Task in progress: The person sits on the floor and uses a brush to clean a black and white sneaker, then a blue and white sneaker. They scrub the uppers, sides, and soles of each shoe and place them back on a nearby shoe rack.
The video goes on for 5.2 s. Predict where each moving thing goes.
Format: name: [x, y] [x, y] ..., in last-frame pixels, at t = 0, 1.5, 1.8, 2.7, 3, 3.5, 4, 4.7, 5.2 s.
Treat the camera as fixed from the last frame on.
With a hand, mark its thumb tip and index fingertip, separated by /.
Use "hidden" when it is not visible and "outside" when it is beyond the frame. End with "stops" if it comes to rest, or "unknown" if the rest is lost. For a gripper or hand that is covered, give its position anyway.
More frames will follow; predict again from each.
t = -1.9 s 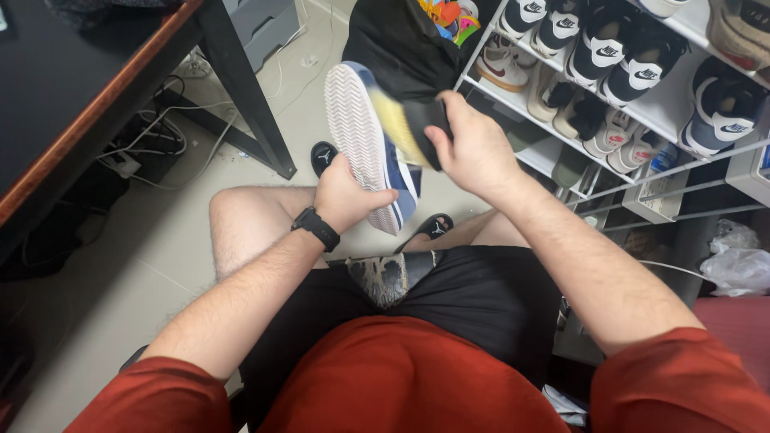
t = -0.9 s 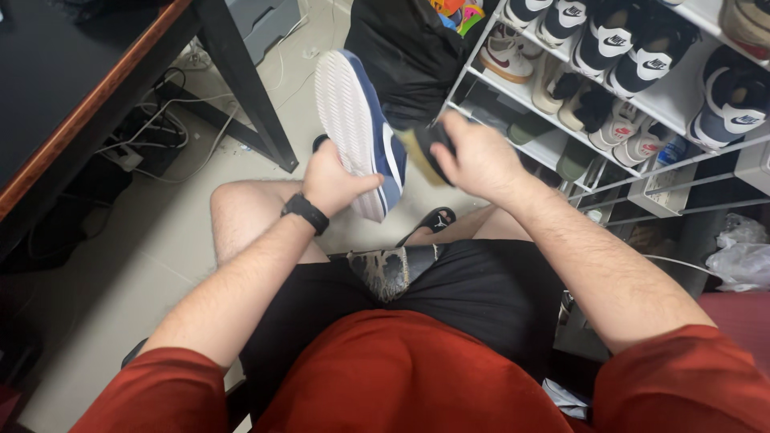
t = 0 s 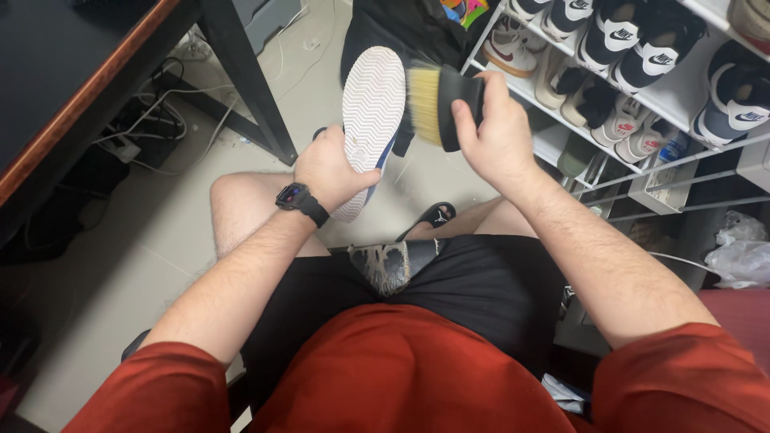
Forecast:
blue and white sneaker: [372, 120] [309, 76] [303, 73] [333, 92] [399, 146] [389, 136] [386, 148] [384, 132] [386, 146]
black brush with yellow bristles: [443, 108] [464, 82] [442, 107] [384, 134] [425, 90] [476, 75] [481, 142] [465, 214] [464, 207]
left hand: [375, 172]/[343, 143] [345, 118]/[330, 89] [339, 113]/[326, 86] [381, 162]/[368, 120] [392, 196]/[384, 140] [360, 158]/[383, 148] [345, 140]/[391, 145] [348, 128]/[388, 137] [353, 135]/[372, 137]
right hand: [458, 108]/[476, 85] [466, 105]/[475, 84] [454, 127]/[461, 107] [434, 124]/[444, 90] [456, 90]/[471, 53] [493, 84]/[506, 53] [485, 79]/[478, 44] [409, 162]/[439, 143] [433, 131]/[447, 139]

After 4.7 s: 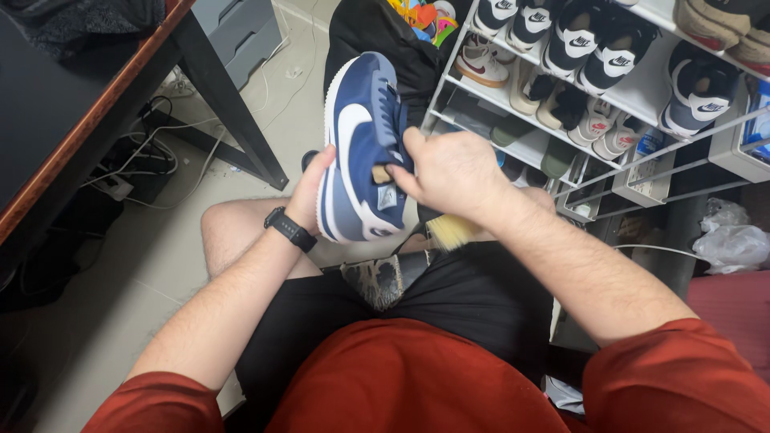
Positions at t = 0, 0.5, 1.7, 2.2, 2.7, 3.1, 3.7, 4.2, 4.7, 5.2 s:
blue and white sneaker: [365, 147] [367, 160] [320, 111] [303, 102] [295, 107] [294, 117] [303, 116] [358, 139] [337, 135] [322, 119]
black brush with yellow bristles: [448, 221] [447, 214] [436, 102] [402, 127] [425, 142] [414, 238] [410, 153] [388, 159] [421, 127] [409, 109]
left hand: [329, 145]/[369, 151] [334, 152]/[354, 152] [308, 128]/[309, 116] [287, 118]/[297, 98] [260, 114]/[301, 97] [255, 110]/[301, 97] [272, 111]/[289, 102] [358, 155]/[336, 144] [329, 145]/[305, 139] [316, 138]/[298, 138]
right hand: [389, 175]/[417, 155] [410, 144]/[424, 150] [438, 107]/[454, 87] [450, 116]/[453, 95] [449, 113]/[446, 102] [382, 212]/[354, 149] [409, 147]/[418, 115] [400, 150]/[407, 118] [416, 139]/[428, 121] [414, 122]/[427, 102]

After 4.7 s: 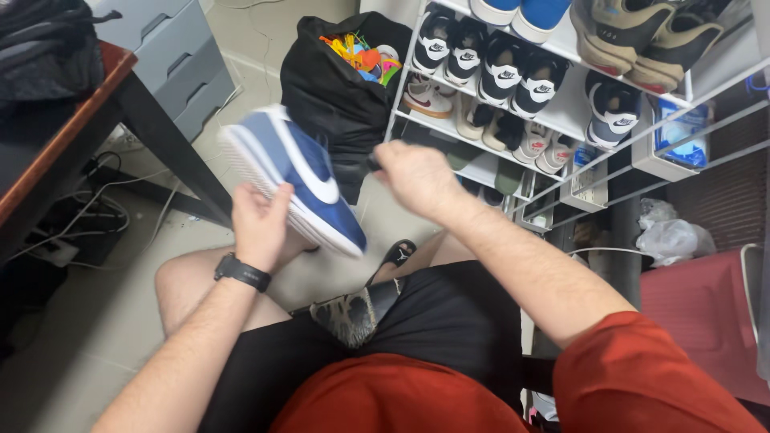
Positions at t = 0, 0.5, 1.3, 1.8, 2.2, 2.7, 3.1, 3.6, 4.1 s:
blue and white sneaker: [295, 178] [279, 164] [267, 156] [266, 163] [253, 162] [259, 178] [254, 169] [293, 185] [315, 190]
black brush with yellow bristles: [373, 166] [359, 151] [327, 192] [372, 144] [373, 140] [352, 157] [319, 181] [341, 178] [366, 130]
left hand: [288, 188]/[263, 184] [274, 183]/[257, 183] [275, 184]/[254, 178] [271, 186]/[246, 175] [235, 172]/[243, 157] [200, 174]/[256, 150] [203, 166]/[256, 142] [260, 175]/[269, 176] [305, 192]/[274, 180]
right hand: [369, 177]/[379, 160] [365, 163]/[375, 144] [364, 179]/[372, 157] [367, 167]/[380, 148] [389, 144]/[401, 124] [365, 165]/[371, 148] [351, 184]/[357, 164] [356, 177]/[370, 156] [371, 131]/[390, 107]

